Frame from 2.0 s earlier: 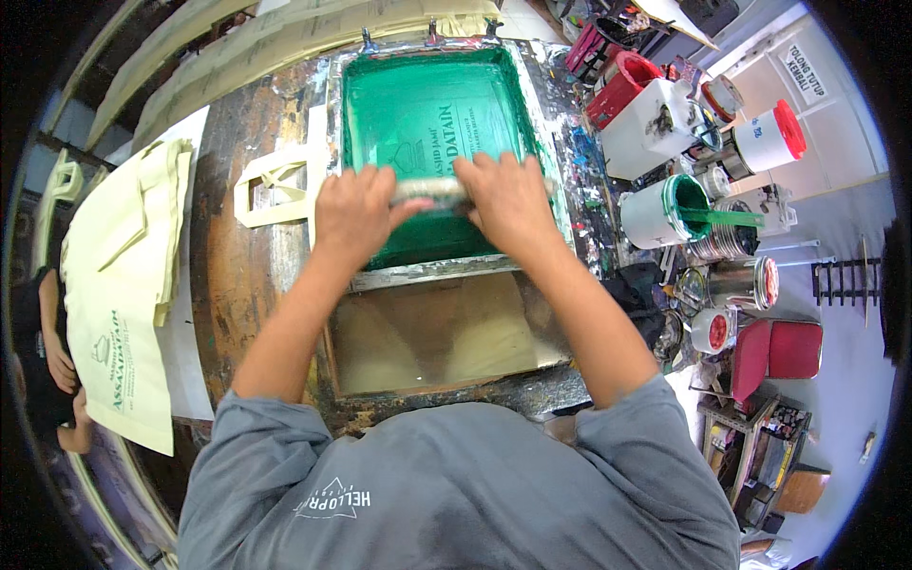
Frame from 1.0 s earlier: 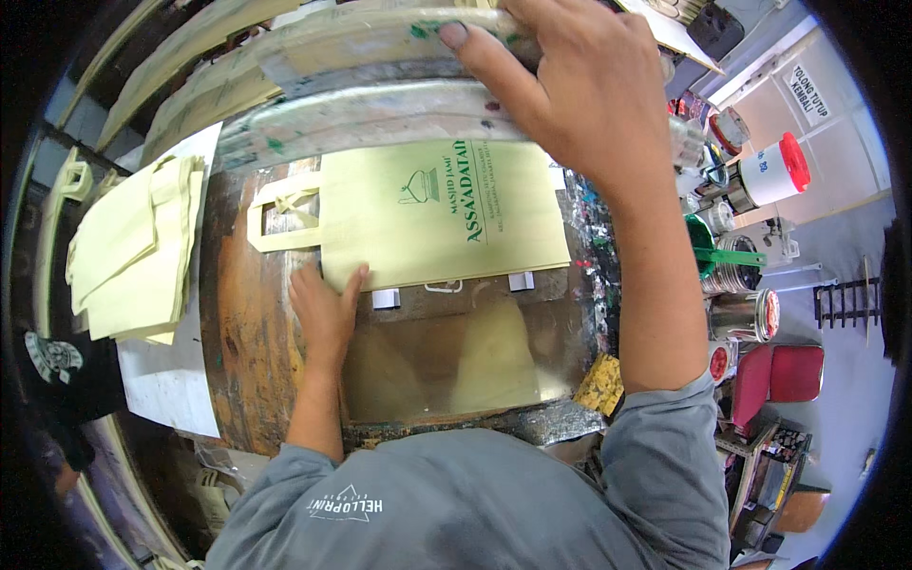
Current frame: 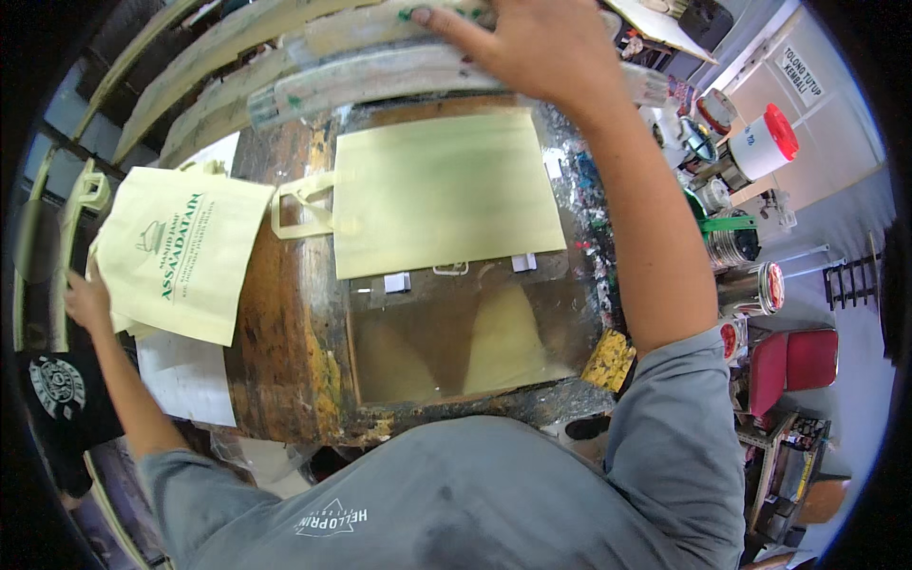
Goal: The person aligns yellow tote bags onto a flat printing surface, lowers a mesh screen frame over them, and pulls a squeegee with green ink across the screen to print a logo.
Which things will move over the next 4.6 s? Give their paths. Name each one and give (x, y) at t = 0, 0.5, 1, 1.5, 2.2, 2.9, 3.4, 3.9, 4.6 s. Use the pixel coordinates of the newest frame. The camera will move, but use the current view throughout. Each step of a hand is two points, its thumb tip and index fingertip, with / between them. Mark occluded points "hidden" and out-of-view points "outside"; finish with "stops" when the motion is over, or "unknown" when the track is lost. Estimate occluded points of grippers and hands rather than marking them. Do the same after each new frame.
wooden squeegee: (413, 28) (385, 49) (451, 177) (450, 165) (437, 95) (459, 239) (406, 87) (396, 10) (433, 41)
screen frame with green ink: (435, 74) (406, 69) (438, 177) (452, 186) (454, 186) (454, 186) (412, 142) (400, 68) (444, 92)
yellow tote bag: (445, 192) (437, 196) (328, 199) (328, 199) (328, 199) (328, 199) (328, 199) (426, 182) (145, 238)
left hand: (100, 265)/(84, 262) (511, 296)/(480, 227) (414, 295)/(352, 243) (412, 320)/(353, 264) (434, 98)/(398, 92) (423, 285)/(373, 239) (352, 224)/(303, 197) (320, 182)/(311, 177) (103, 300)/(85, 326)
right hand: (402, 11)/(483, 28) (411, 5)/(491, 13) (508, 206)/(505, 158) (480, 177)/(476, 152) (464, 109)/(457, 78) (486, 257)/(485, 230) (454, 101)/(501, 69) outside (484, 30)/(536, 18)

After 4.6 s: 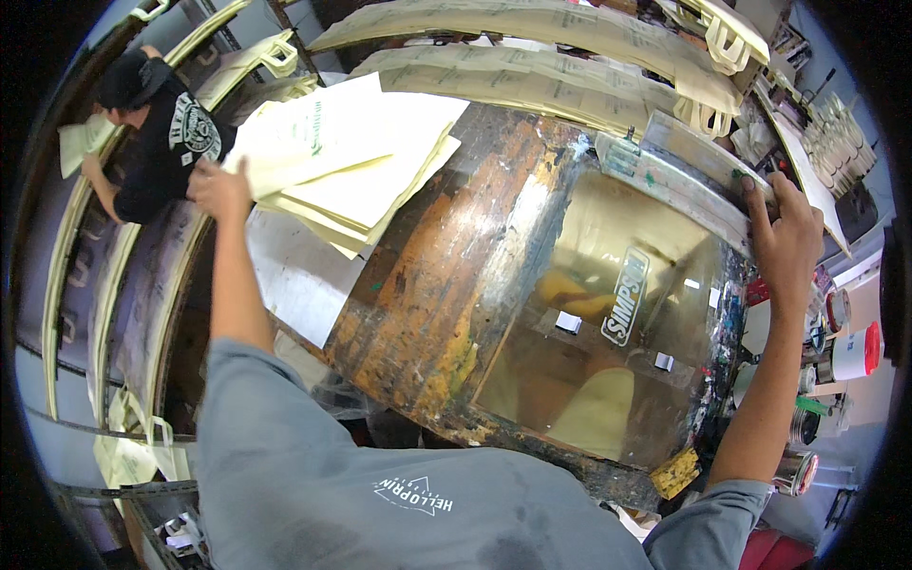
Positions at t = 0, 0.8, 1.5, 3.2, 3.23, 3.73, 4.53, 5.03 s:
wooden squeegee: (708, 160) (699, 148) (703, 151) hidden hidden (700, 134) (707, 146) (700, 144)
screen frame with green ink: (677, 192) (658, 176) (663, 179) (693, 173) (691, 166) (671, 165) (669, 176) (684, 185)
yellow tote bag: (314, 135) (287, 137) (287, 137) (287, 137) (287, 137) (287, 137) (287, 137) hidden
stack of yellow tote bags: (378, 178) (378, 178) (366, 151) (642, 259) (642, 258) (621, 252) (429, 150) (396, 167)
left hand: (236, 160)/(201, 169) (387, 180)/(364, 171) (389, 180)/(385, 181) (562, 280)/(574, 258) (553, 270)/(563, 246) (525, 269)/(540, 256) (314, 139)/(337, 114) (313, 198)/(328, 167)
right hand: (749, 181)/(773, 187) (734, 165)/(755, 174) (735, 171)/(755, 185) (720, 113)/(737, 149) (724, 115)/(742, 153) (730, 153)/(751, 155) (731, 160)/(751, 172) (721, 157)/(742, 162)

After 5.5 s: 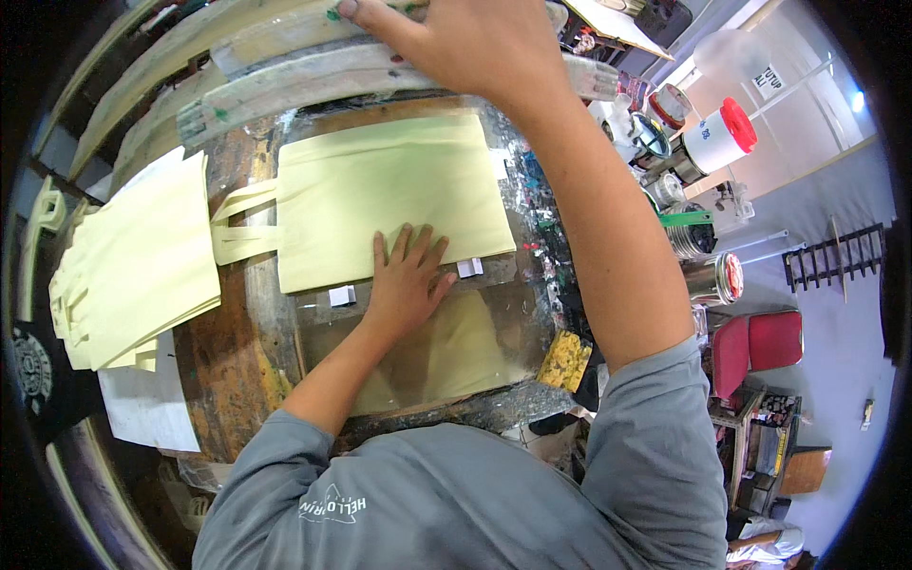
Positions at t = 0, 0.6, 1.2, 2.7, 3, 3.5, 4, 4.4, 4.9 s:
wooden squeegee: (335, 26) (371, 128) (396, 194) (382, 101) (391, 163) (410, 242) (363, 134) (336, 33) (353, 44)
screen frame with green ink: (378, 78) (356, 74) (383, 190) (391, 193) (391, 193) (391, 193) (379, 168) (342, 96) (353, 98)
yellow tote bag: (392, 199) (388, 202) (269, 216) (269, 216) (269, 216) (269, 216) (269, 216) (376, 201) (248, 216)
left hand: (450, 276)/(441, 240) (458, 277)/(447, 235) (352, 307)/(301, 261) (383, 100)/(347, 96) (388, 167)/(349, 160) (372, 282)/(324, 237) (298, 241)/(243, 209) (298, 268)/(277, 268) (107, 224)/(108, 222)
right hand: (357, 1)/(434, 19) outside/(431, 12) (441, 212)/(445, 167) (411, 113)/(408, 83) (429, 176)/(421, 148) (431, 258)/(427, 226) (402, 151)/(422, 110) (361, 30)/(432, 24) (369, 42)/(430, 14)

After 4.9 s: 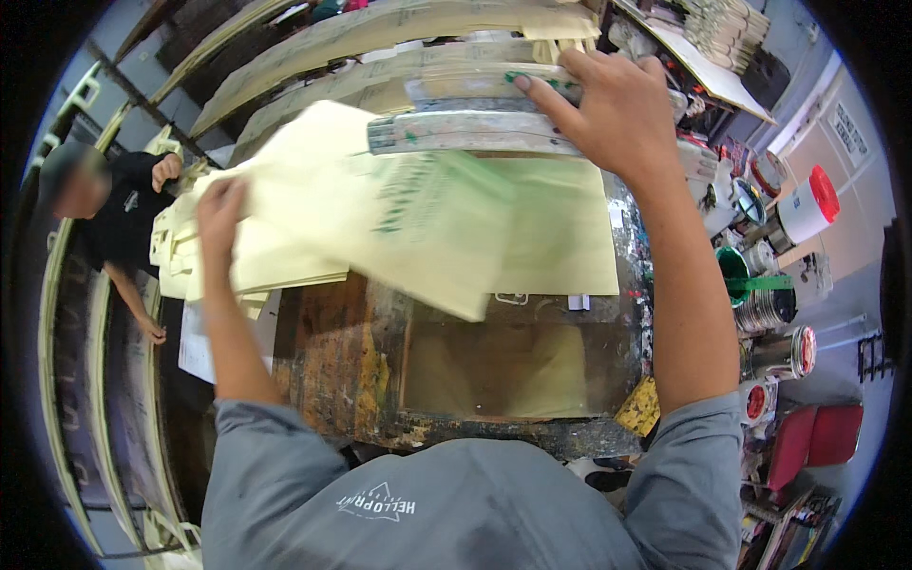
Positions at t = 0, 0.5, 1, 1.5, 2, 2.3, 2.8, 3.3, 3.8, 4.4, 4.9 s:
wooden squeegee: (506, 85) (498, 68) (508, 150) (528, 277) (512, 155) (517, 122) (510, 171) (508, 259) (509, 218) (503, 76) (490, 67)
screen frame with green ink: (499, 131) (511, 107) (497, 187) (520, 219) (523, 226) (521, 219) (521, 219) (521, 219) (520, 188) (516, 125) (515, 115)
yellow tote bag: (385, 214) (167, 253) (167, 253) (167, 253) hidden hidden hidden hidden hidden hidden hidden
yellow tote bag: (549, 228) (516, 226) (402, 202) (402, 202) (402, 202) (402, 202) (402, 202) (402, 202) (402, 202) (501, 224) (332, 221)
left hand: (237, 187)/(237, 186) (557, 347)/(547, 271) (443, 228)/(409, 189) (467, 332)/(418, 274) (467, 343)/(419, 278) (484, 233)/(439, 164) (505, 175)/(467, 166) (496, 288)/(459, 241) (439, 273)/(390, 230) (406, 243)/(399, 237) (203, 211)/(202, 211)
right hand: (522, 87)/(567, 69) (501, 44)/(569, 70) (536, 160)/(566, 123) (563, 289)/(564, 255) (540, 170)/(535, 142) (538, 140)/(533, 109) (536, 189)/(534, 160) (542, 279)/(539, 248) (537, 242)/(549, 205) (512, 66)/(562, 77) (497, 55)/(556, 71)

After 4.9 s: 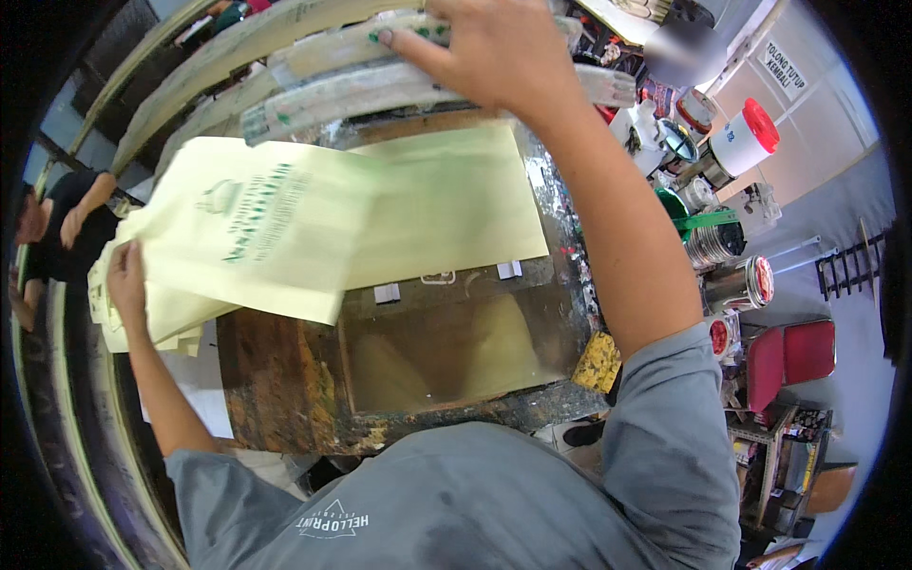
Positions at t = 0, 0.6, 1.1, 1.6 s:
wooden squeegee: (385, 43) (379, 65) (430, 179) (458, 268)
screen frame with green ink: (420, 88) (405, 90) (435, 184) (444, 195)
yellow tote bag: (256, 228) (100, 292) stops
yellow tote bag: (445, 202) (435, 203) (319, 221) (319, 221)
left hand: (136, 242)/(135, 243) (501, 318)/(483, 255) (393, 281)/(345, 236) (410, 323)/(352, 270)
right hand: (388, 29)/(458, 36) (383, 21)/(452, 17) (478, 196)/(474, 150) (494, 268)/(487, 242)

